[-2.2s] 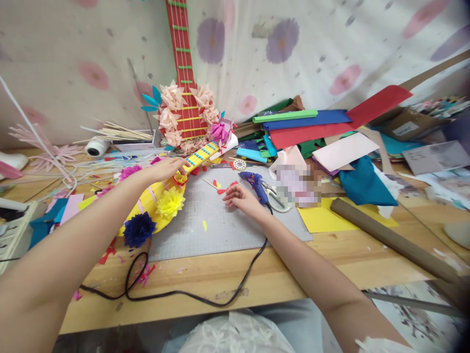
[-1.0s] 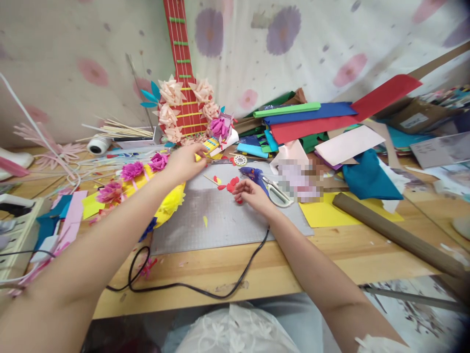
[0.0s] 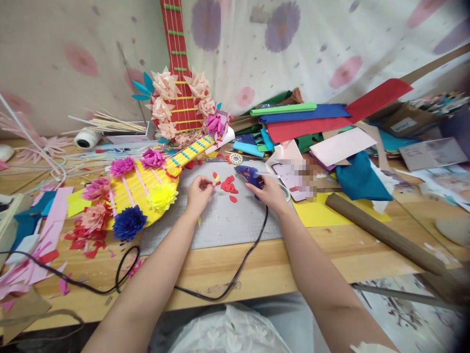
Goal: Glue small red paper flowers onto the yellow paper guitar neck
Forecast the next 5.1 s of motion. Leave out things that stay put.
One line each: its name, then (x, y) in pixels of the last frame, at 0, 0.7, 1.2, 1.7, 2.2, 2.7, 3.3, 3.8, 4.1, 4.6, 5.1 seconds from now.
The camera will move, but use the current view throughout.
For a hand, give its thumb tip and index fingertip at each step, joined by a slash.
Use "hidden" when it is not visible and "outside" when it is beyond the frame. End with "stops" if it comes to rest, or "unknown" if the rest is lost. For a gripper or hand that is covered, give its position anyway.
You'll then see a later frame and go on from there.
blue hot glue gun: (251, 176) (260, 173) (254, 169) (249, 168) (249, 178) (243, 183) (243, 183) (244, 181) (245, 181) (255, 174) (250, 176)
small red paper petal: (223, 186) (222, 191) (227, 183) (229, 181) (215, 182) (214, 181) (214, 181) (215, 183) (216, 184) (212, 174) (187, 173)
left hand: (212, 185)/(210, 183) (219, 192)/(220, 192) (225, 183)/(220, 183) (231, 186)/(230, 184) (215, 181)/(213, 182) (214, 181)/(212, 182) (214, 181)/(212, 182) (217, 182)/(215, 183) (217, 182)/(217, 182) (212, 174)/(211, 171) (188, 171)/(179, 157)
right hand: (245, 184)/(252, 179) (253, 176)/(257, 178) (240, 183)/(244, 178) (232, 185)/(239, 176) (243, 184)/(245, 190) (238, 190)/(244, 197) (237, 190)/(238, 192) (238, 188)/(241, 193) (239, 187)/(243, 194) (248, 178)/(247, 186) (243, 182)/(249, 181)

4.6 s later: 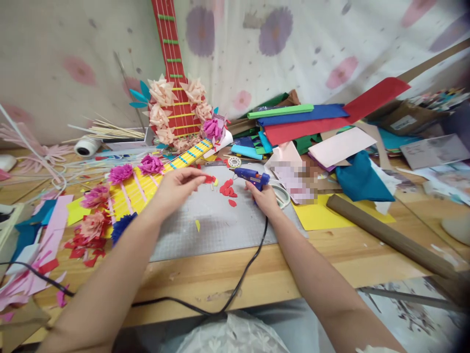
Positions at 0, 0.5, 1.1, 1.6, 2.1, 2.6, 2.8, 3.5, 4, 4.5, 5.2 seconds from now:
blue hot glue gun: (253, 177) (248, 179) (222, 191) (225, 191) (254, 175) stops
small red paper petal: (209, 179) (185, 179) (198, 192) (192, 190) (195, 184) (193, 183) (195, 183) (198, 185) (212, 177) (212, 167) (189, 175)
left hand: (209, 180)/(208, 177) (185, 177)/(176, 163) (197, 193)/(199, 172) (191, 189)/(194, 173) (192, 182)/(198, 166) (191, 182)/(195, 164) (194, 182)/(197, 163) (197, 185)/(206, 165) (198, 167)/(185, 151) (199, 174)/(190, 150) (165, 164)/(166, 165)
right hand: (246, 182)/(245, 189) (242, 185)/(248, 184) (218, 193)/(223, 186) (233, 204)/(230, 189) (251, 183)/(254, 179) (253, 179)/(257, 174) (254, 183)/(262, 178) (205, 187)/(201, 178) (216, 179)/(216, 171) (214, 169)/(219, 162) (191, 177)/(195, 170)

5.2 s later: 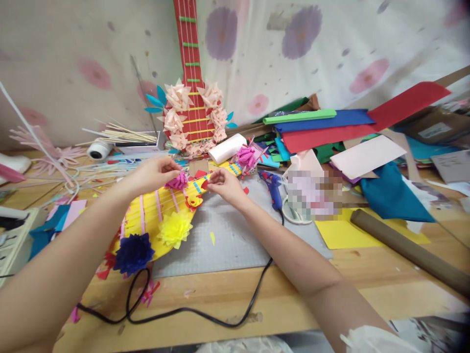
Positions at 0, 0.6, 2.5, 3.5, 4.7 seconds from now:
blue hot glue gun: (272, 183) (272, 183) (272, 183) (272, 183) (285, 187)
small red paper petal: (205, 184) (195, 191) hidden hidden hidden
small red paper petal: hidden hidden (250, 214) (242, 211) (229, 201)
left hand: (181, 173)/(181, 173) (189, 190)/(188, 192) (208, 174)/(200, 182) (241, 221)/(247, 207) (230, 201)/(226, 201)
right hand: (207, 187)/(211, 179) (197, 194)/(200, 187) (256, 211)/(255, 207) (249, 214)/(250, 206) (274, 192)/(272, 192)

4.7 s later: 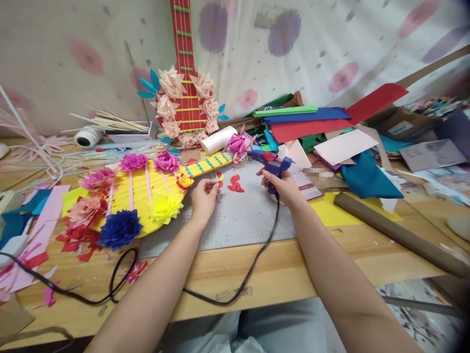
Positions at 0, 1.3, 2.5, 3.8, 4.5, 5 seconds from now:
blue hot glue gun: (272, 168) (249, 180) (265, 170) (263, 175) stops
small red paper petal: (220, 184) (221, 185) (222, 182) (214, 177) (198, 194) (191, 192)
left hand: (221, 183)/(217, 184) (222, 185)/(219, 187) (224, 183)/(220, 183) (215, 181)/(212, 181) (191, 188)/(191, 159) (187, 184)/(189, 159)
right hand: (262, 172)/(261, 175) (244, 187)/(249, 192) (257, 174)/(261, 174) (214, 182)/(217, 180) (202, 196)/(207, 188) (194, 192)/(201, 183)

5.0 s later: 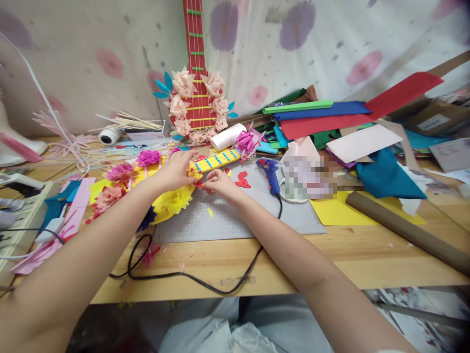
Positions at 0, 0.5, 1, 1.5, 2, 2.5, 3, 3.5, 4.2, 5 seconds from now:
blue hot glue gun: (269, 172) (269, 172) (269, 172) (269, 172) (269, 172) (269, 172) (269, 172) (269, 172) (269, 172) (259, 178)
small red paper petal: hidden hidden hidden hidden hidden hidden hidden (238, 183) (234, 193) (226, 184)
left hand: (196, 178)/(198, 155) (196, 178)/(197, 155) (196, 178)/(196, 155) (195, 181)/(198, 157) (197, 185)/(205, 156) (196, 182)/(206, 156) (198, 183)/(207, 157) (232, 186)/(236, 172) (235, 194)/(235, 193) (226, 183)/(225, 183)
right hand: (202, 186)/(209, 178) (200, 184)/(207, 176) (200, 184)/(207, 177) (200, 183)/(205, 177) (205, 174)/(204, 173) (205, 171)/(204, 172) (211, 172)/(211, 170) (243, 181)/(243, 176) (248, 192)/(251, 189) (255, 182)/(258, 189)

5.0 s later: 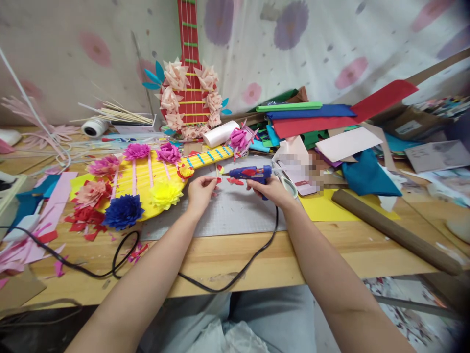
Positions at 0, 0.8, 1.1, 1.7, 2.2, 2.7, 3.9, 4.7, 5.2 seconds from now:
blue hot glue gun: (251, 175) (248, 178) (248, 178) (250, 177) (249, 178) (258, 168) (259, 173) stops
small red paper petal: (218, 180) (219, 180) (220, 182) (220, 182) (220, 181) (219, 179) (179, 150) (194, 157) (195, 163)
left hand: (218, 180)/(217, 180) (219, 180)/(217, 181) (219, 180)/(218, 181) (219, 180)/(219, 181) (219, 180)/(219, 180) (220, 179)/(218, 179) (185, 171)/(186, 154) (189, 164)/(203, 139) (181, 156)/(188, 152)
right hand: (247, 179)/(249, 186) (243, 184)/(247, 191) (243, 184)/(249, 190) (244, 184)/(248, 190) (245, 186)/(252, 192) (251, 171)/(256, 170) (270, 158)/(283, 149) (195, 165)/(195, 155) (196, 164)/(203, 160)

